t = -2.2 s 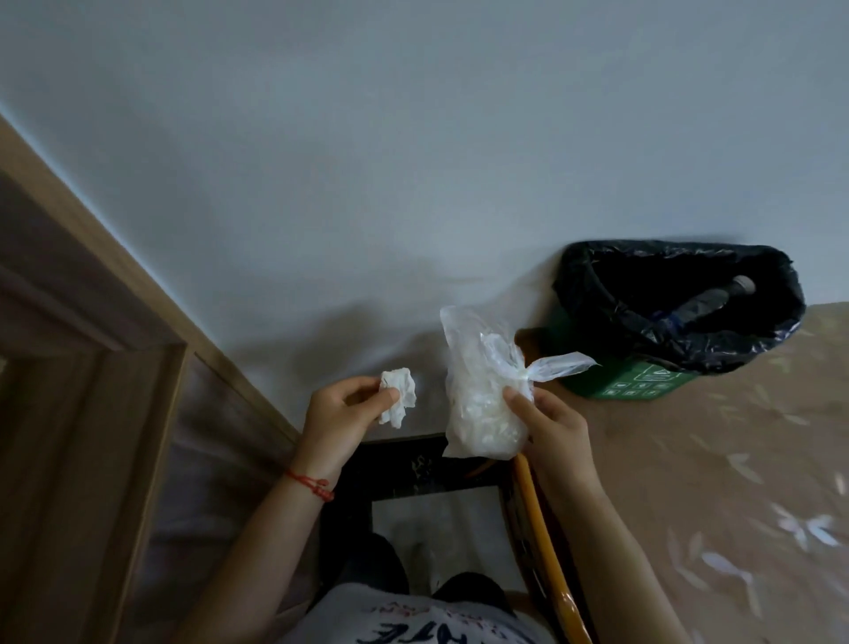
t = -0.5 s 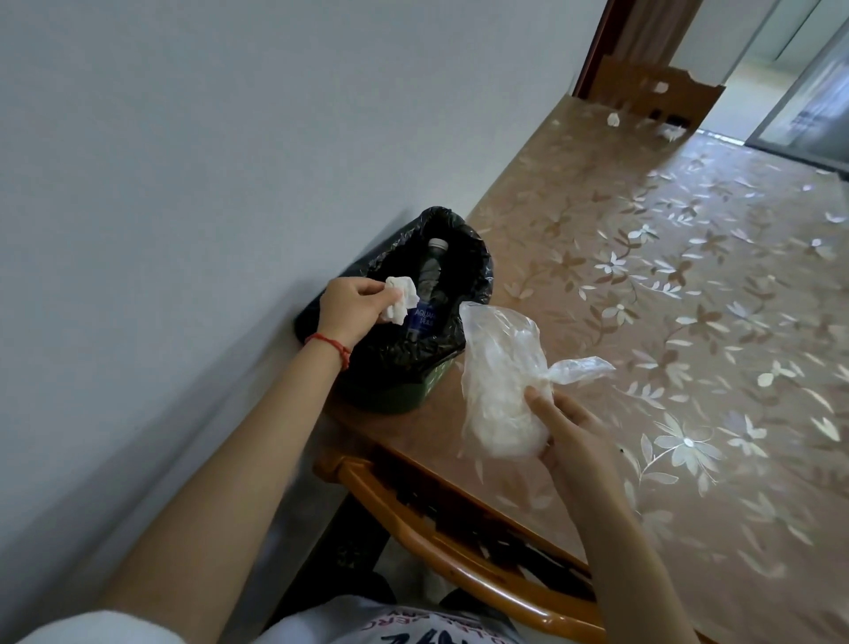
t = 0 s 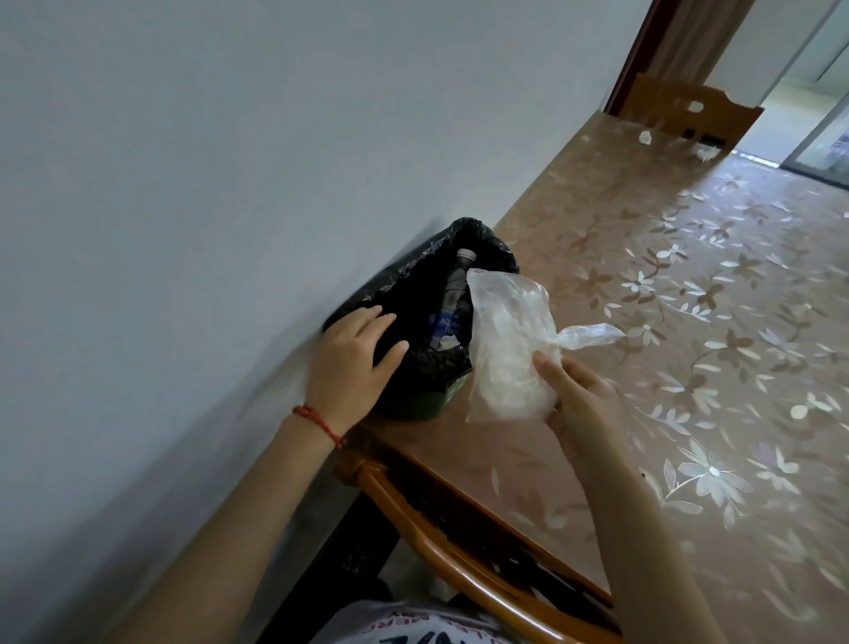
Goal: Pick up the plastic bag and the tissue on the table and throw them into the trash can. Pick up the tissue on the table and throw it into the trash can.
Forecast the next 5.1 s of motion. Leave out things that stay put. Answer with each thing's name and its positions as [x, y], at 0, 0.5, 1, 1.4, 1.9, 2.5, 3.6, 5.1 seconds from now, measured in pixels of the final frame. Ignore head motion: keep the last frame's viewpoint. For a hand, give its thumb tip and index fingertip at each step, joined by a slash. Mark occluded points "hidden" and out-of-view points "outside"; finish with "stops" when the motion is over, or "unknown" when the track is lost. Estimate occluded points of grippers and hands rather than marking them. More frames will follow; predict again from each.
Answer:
knotted translucent plastic bag: [511, 349] [451, 269] [435, 305] [435, 305] [435, 305] hidden hidden hidden
left hand: [407, 340]/[389, 318] [380, 387]/[363, 364] [392, 387]/[377, 359] [440, 430]/[428, 394] [558, 499]/[544, 452] outside outside outside
right hand: [531, 357]/[526, 355] [464, 264]/[466, 280] [474, 313]/[499, 289] [523, 440]/[558, 405] [678, 581]/[720, 566] outside unknown

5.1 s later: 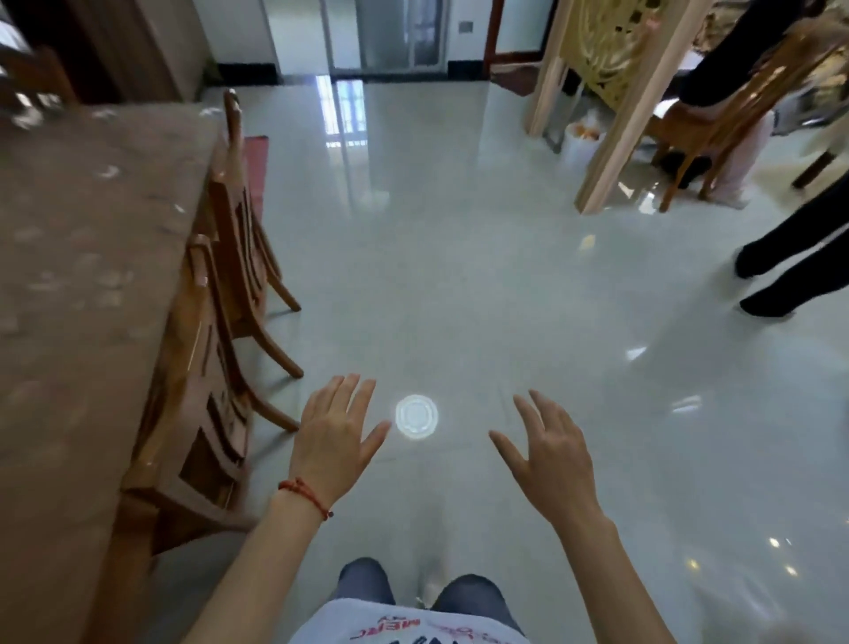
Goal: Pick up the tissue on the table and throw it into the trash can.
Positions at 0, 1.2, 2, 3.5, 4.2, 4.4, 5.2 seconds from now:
left hand: [388, 404]/[361, 400] [346, 161]/[332, 165] [339, 53]/[329, 76] [238, 6]/[229, 30] [136, 0]/[127, 25] [109, 8]/[95, 24] outside
right hand: [497, 420]/[518, 410] [409, 167]/[423, 161] [382, 57]/[391, 64] [258, 3]/[255, 11] outside/[159, 6] outside/[125, 4] outside

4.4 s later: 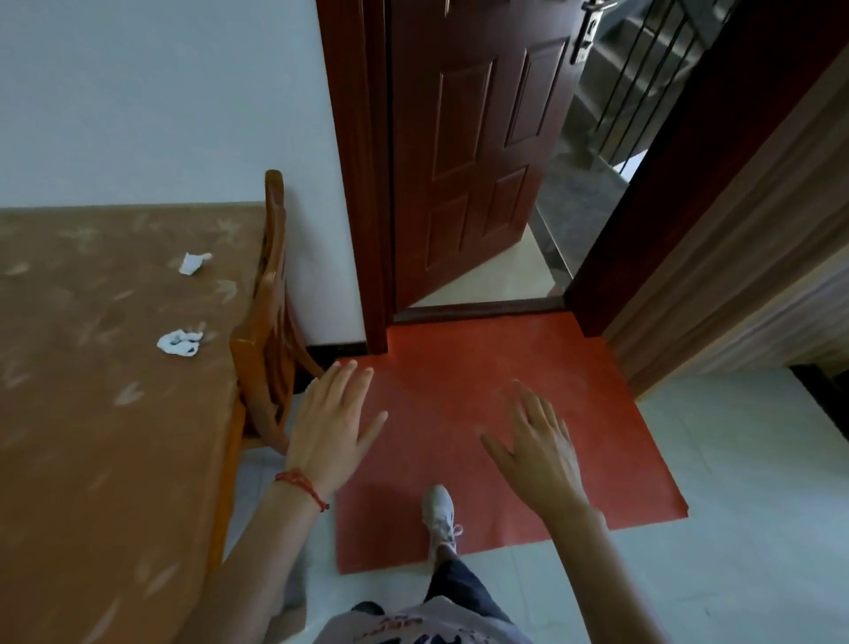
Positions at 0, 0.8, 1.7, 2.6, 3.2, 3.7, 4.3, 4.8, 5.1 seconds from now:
ragged crumpled white tissue: [179, 343] [179, 343] [179, 343] [180, 336] [179, 335] [179, 324] [171, 326] [153, 331] [184, 331]
small white tissue wad: [194, 263] [194, 263] [194, 263] [194, 263] [194, 263] [193, 264] [179, 261] [136, 254] [129, 260]
left hand: [384, 406]/[360, 381] [346, 201]/[327, 219] [193, 214]/[173, 237] [180, 313]/[167, 340] [164, 323]/[175, 332] [164, 314]/[164, 320] [154, 315]/[153, 323] [132, 317]/[128, 329] [169, 318]/[162, 324]
right hand: [479, 426]/[499, 397] [408, 204]/[414, 196] [227, 163]/[217, 163] [182, 216]/[158, 211] [183, 235]/[165, 233] [196, 265]/[176, 260] [180, 259]/[169, 259] [134, 251]/[122, 255] [132, 257]/[118, 264]

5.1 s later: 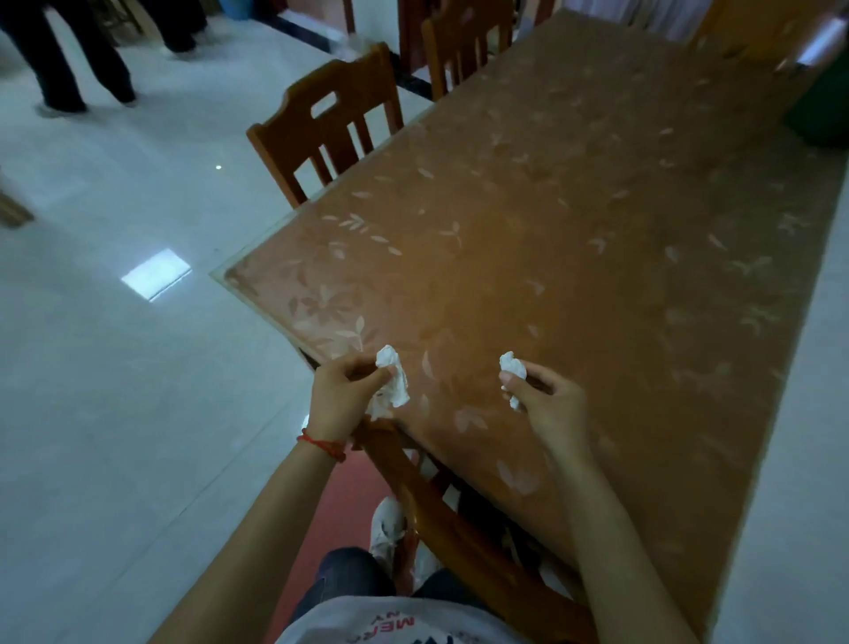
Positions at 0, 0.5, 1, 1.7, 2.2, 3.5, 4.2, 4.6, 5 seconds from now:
ragged crumpled white tissue: [391, 380] [191, 459] outside outside outside outside outside outside outside
small white tissue wad: [512, 372] [309, 386] [31, 435] outside outside outside [102, 10] outside outside
left hand: [390, 368]/[391, 361] [193, 441]/[196, 434] outside outside outside outside [76, 1]/outside outside outside
right hand: [501, 373]/[504, 358] [301, 392]/[295, 380] [28, 444]/[17, 438] outside outside outside [103, 13]/[94, 3] outside outside

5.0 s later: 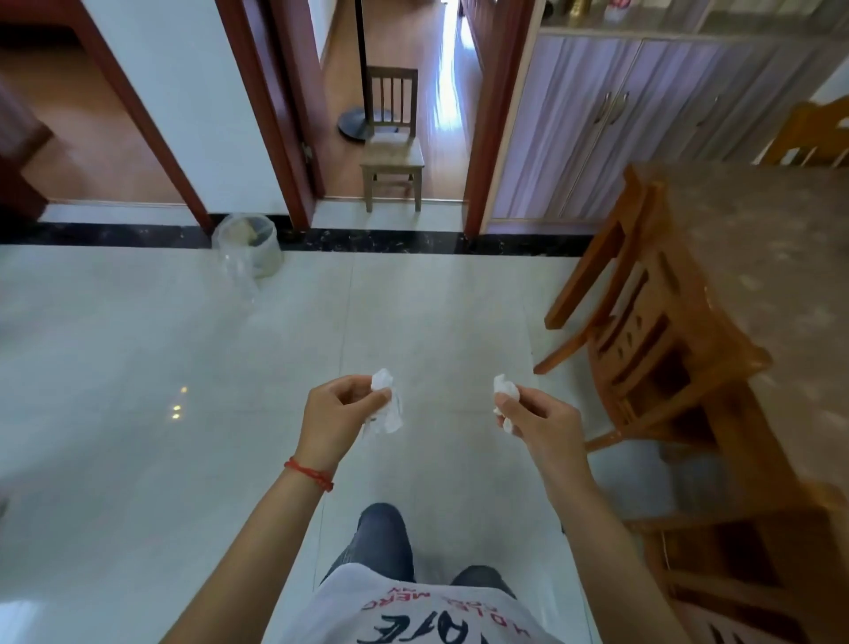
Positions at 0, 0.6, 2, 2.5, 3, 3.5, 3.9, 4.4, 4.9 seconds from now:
ragged crumpled white tissue: [385, 401] [384, 189] [527, 33] [600, 39] [695, 38] [768, 40] [813, 42] outside outside
small white tissue wad: [505, 394] [463, 190] [567, 49] [633, 64] [724, 58] [796, 52] [844, 52] outside outside
left hand: [389, 387]/[388, 385] [386, 180]/[386, 178] [533, 35]/[533, 25] [605, 42]/[604, 35] [699, 41]/[700, 33] [772, 42]/[773, 36] [818, 43]/[823, 38] outside outside
right hand: [494, 392]/[494, 397] [457, 190]/[457, 189] [562, 52]/[558, 52] [630, 63]/[622, 68] [721, 57]/[712, 61] [792, 55]/[790, 49] [843, 50]/[840, 53] outside outside

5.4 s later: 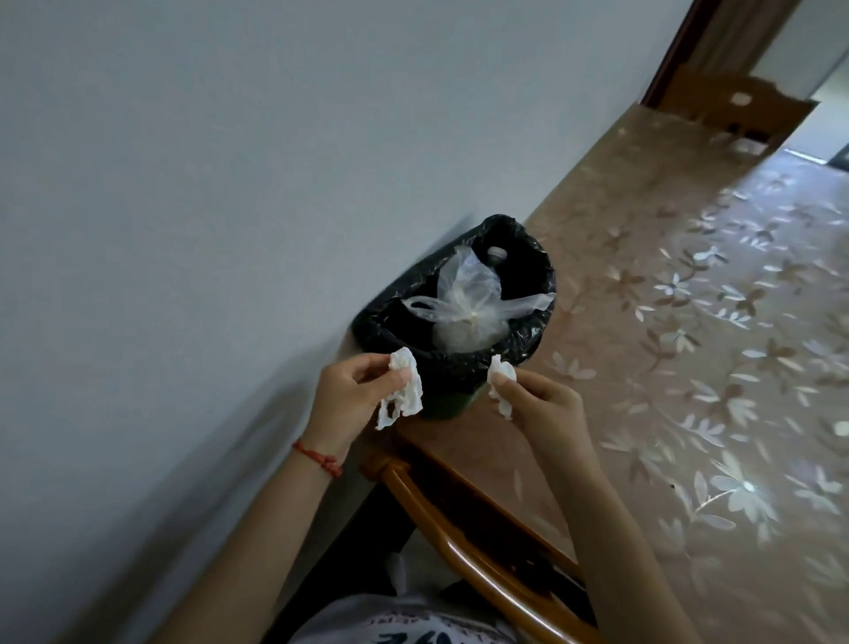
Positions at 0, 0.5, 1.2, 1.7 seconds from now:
ragged crumpled white tissue: [402, 386] [413, 323] [441, 302] [472, 299]
small white tissue wad: [501, 378] [499, 293] hidden hidden
left hand: [407, 368]/[409, 358] [420, 308]/[423, 297] [447, 286]/[447, 276] [476, 276]/[467, 267]
right hand: [492, 374]/[485, 380] [486, 288]/[480, 297] [512, 282]/[520, 268] [522, 357]/[541, 331]

